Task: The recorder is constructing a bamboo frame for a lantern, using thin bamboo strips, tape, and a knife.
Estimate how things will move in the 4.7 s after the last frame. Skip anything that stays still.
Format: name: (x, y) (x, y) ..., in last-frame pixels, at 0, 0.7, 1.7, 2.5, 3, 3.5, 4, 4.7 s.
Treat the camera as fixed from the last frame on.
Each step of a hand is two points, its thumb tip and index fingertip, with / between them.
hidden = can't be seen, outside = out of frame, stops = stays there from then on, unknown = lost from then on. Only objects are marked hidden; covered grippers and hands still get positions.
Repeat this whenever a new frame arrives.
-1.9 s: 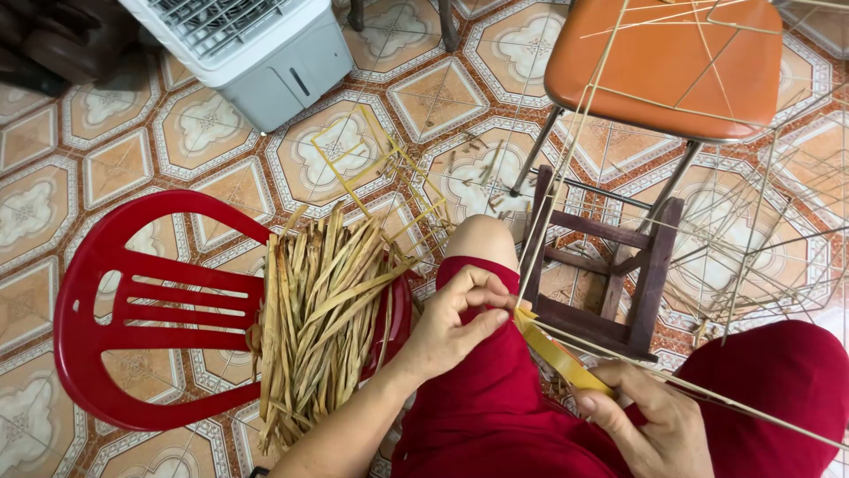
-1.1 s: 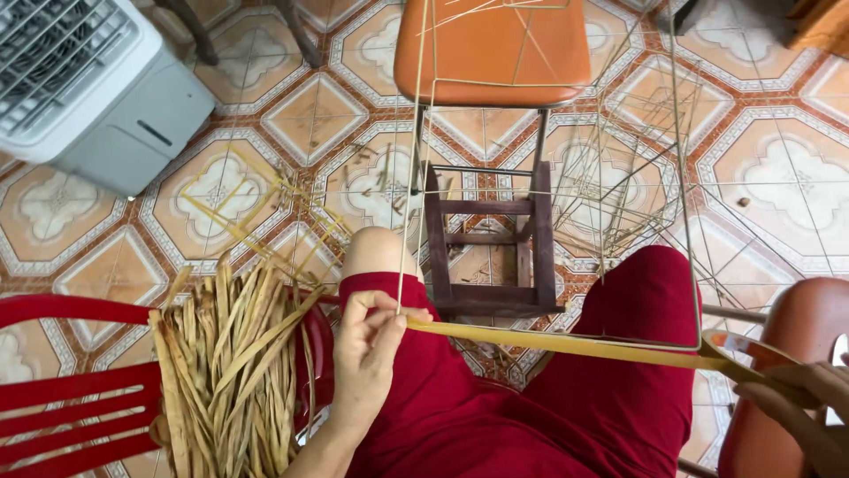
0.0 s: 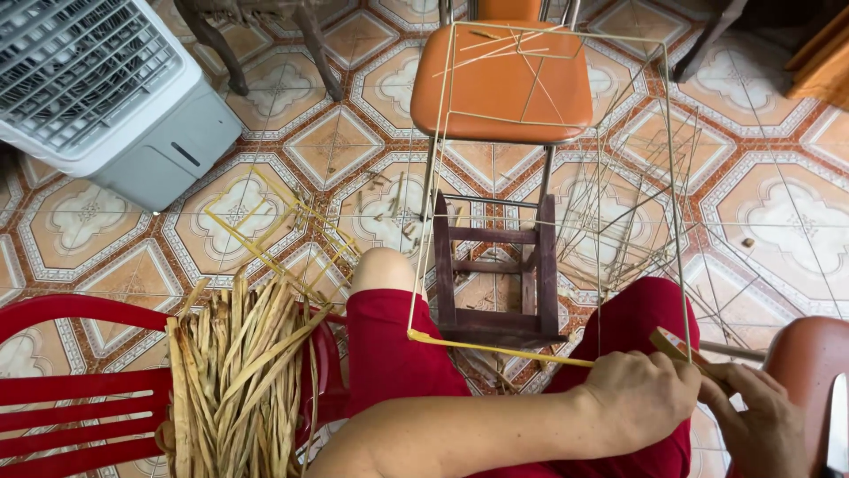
box-shaped thin rod frame: (550, 193) (489, 217) (504, 259) (519, 262) (525, 250) (535, 252) stops
roll of yellow tape: (690, 358) (565, 341) (378, 370) (452, 333) (762, 380) (745, 357) (727, 350) (727, 351)
left hand: (674, 384)/(668, 372) (554, 415)/(520, 381) (334, 361)/(338, 348) (391, 305)/(398, 295) (389, 291)/(385, 288) (389, 294)/(384, 290) (420, 300)/(422, 294) (556, 322)/(539, 314)
right hand: (693, 382)/(703, 369) (578, 400)/(594, 361) (385, 412)/(399, 379) (468, 371)/(475, 348) (760, 391)/(767, 380) (717, 361)/(752, 375) (707, 350)/(699, 334) (702, 358)/(694, 334)

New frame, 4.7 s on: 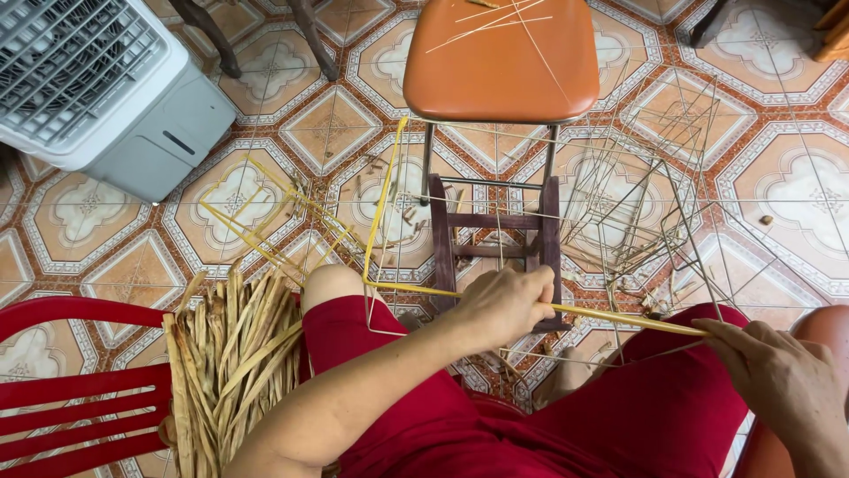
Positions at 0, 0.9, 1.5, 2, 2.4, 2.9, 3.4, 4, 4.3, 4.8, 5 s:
roll of yellow tape: (743, 339) (755, 341) (741, 335) (739, 333) (743, 334) (745, 335) (748, 336) (741, 334) (750, 338) (740, 318) (744, 339)
left hand: (556, 314)/(538, 305) (673, 325)/(673, 324) (516, 313)/(534, 307) (528, 288)/(543, 319) (531, 288)/(547, 332) (517, 315)/(526, 323) (508, 325)/(523, 326) (522, 325)/(513, 343) (515, 332)/(512, 329) (692, 332)/(694, 307) (709, 331)/(706, 324)
right hand: (714, 346)/(707, 321) (717, 341)/(711, 322) (703, 328)/(704, 321) (706, 323)/(707, 317) (711, 324)/(710, 317) (711, 325)/(712, 317) (715, 324)/(714, 317) (710, 325)/(711, 318) (717, 324)/(717, 313) (712, 344)/(713, 295) (725, 348)/(738, 299)

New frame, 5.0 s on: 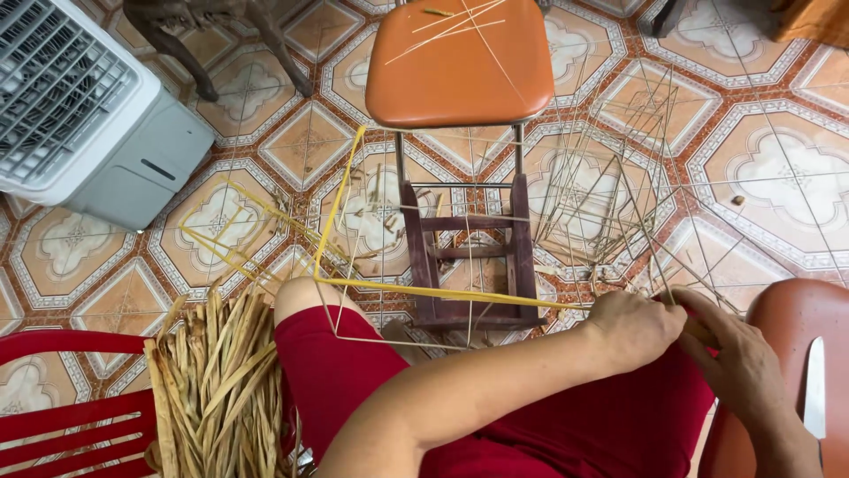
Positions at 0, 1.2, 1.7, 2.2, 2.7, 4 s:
box-shaped thin rod frame: (491, 232) (421, 334) (480, 312) (459, 298) (476, 297) (502, 276)
roll of yellow tape: (696, 325) (501, 416) (415, 365) (588, 370) (758, 375) (728, 389)
left hand: (664, 320)/(662, 313) (383, 396)/(378, 384) (359, 358)/(364, 343) (363, 348)/(362, 335) (347, 341)/(345, 344) (640, 422)/(643, 385)
right hand: (681, 336)/(687, 286) (491, 391)/(496, 349) (436, 376)/(425, 339) unknown

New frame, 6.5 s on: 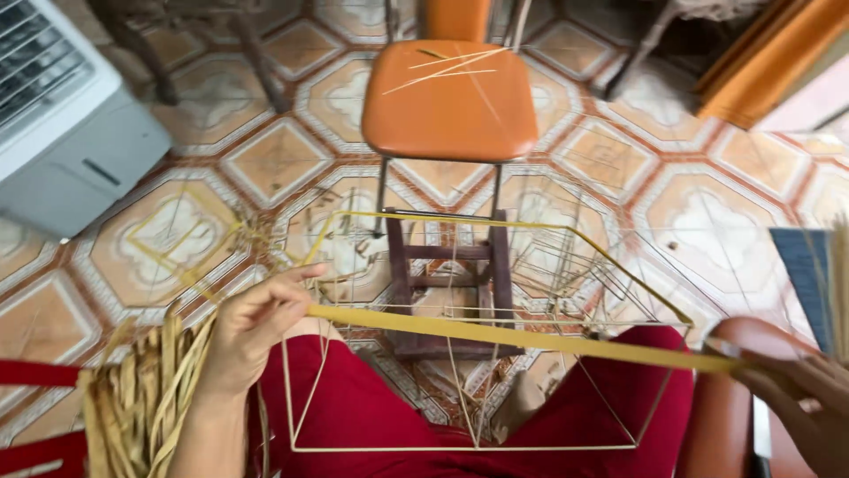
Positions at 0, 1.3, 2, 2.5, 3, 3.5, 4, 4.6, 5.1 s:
box-shaped thin rod frame: (478, 319) (484, 333) (483, 323) (535, 210) (491, 237) (503, 241) (509, 244) (515, 229) (511, 219)
roll of yellow tape: (756, 361) (679, 343) (669, 344) (637, 230) (466, 291) (590, 306) (607, 291) (622, 279) (573, 252)
left hand: (301, 308)/(305, 316) (515, 311)/(496, 316) (658, 337)/(646, 331) (567, 222)/(588, 236) (402, 285)/(410, 307) (463, 322)/(461, 320) (435, 348)/(424, 342) (441, 332)/(437, 315) (620, 319)/(612, 292)
right hand: (745, 364)/(749, 347) (677, 327)/(672, 325) (660, 348)/(672, 328) (614, 238)/(641, 189) (477, 324)/(485, 292) (606, 333)/(595, 292) unknown

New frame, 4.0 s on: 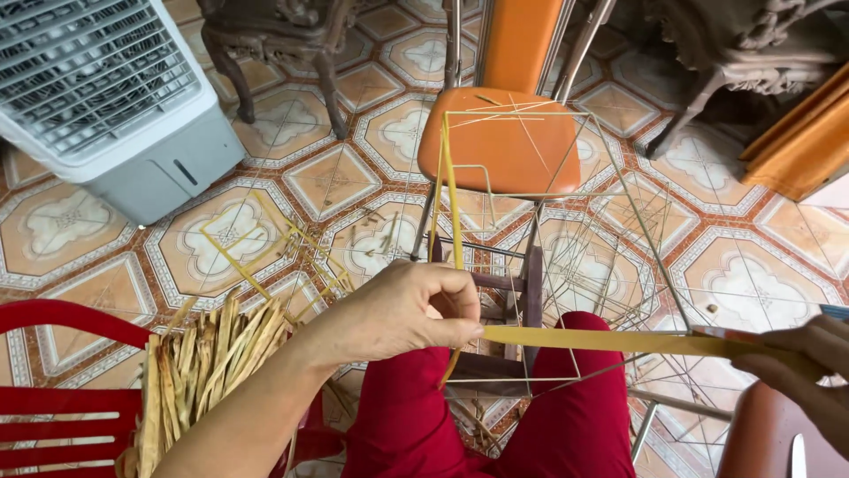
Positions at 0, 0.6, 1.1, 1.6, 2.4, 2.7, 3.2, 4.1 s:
box-shaped thin rod frame: (550, 252) (553, 249) (547, 246) (459, 279) (499, 338) (488, 342) (487, 343) (515, 326)
roll of yellow tape: (635, 317) (650, 312) (603, 288) (533, 255) (412, 279) (420, 277) (423, 262) hidden
left hand: (475, 335)/(466, 330) (481, 324)/(479, 310) (645, 338)/(640, 313) (548, 259)/(547, 269) (372, 271)/(392, 290) (374, 267)/(376, 270) (394, 262)/(399, 267) (373, 286)/(371, 282)

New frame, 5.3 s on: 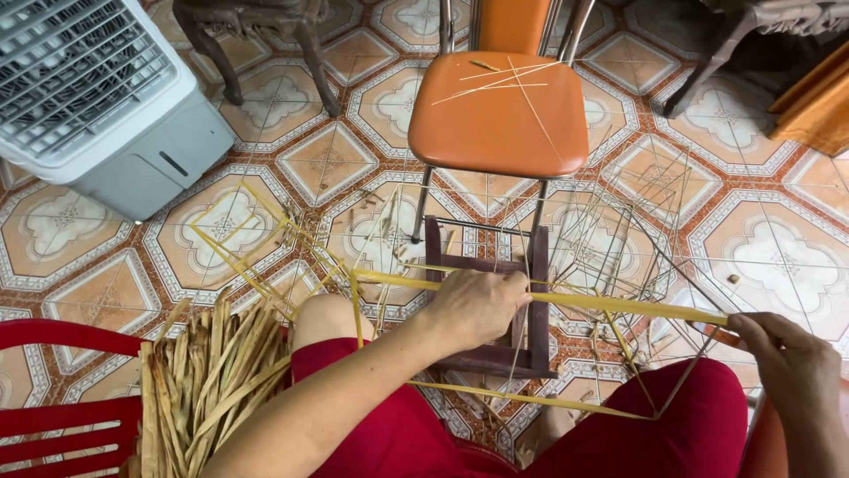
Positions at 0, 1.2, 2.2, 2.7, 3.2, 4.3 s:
box-shaped thin rod frame: (531, 312) (528, 306) (518, 394) (520, 384) (527, 384) (523, 345)
roll of yellow tape: (736, 332) hidden (513, 437) (800, 384) (729, 364) (734, 367)
left hand: (533, 299)/(510, 296) (743, 383)/(695, 357) (400, 430)/(399, 407) (382, 416)/(373, 415) (390, 422)/(403, 403) (692, 390)/(671, 367)
right hand: (738, 323)/(739, 323) (727, 355)/(706, 329) (566, 442)/(564, 422) (802, 412)/(809, 393) (723, 376)/(710, 335) (725, 375)/(717, 343)

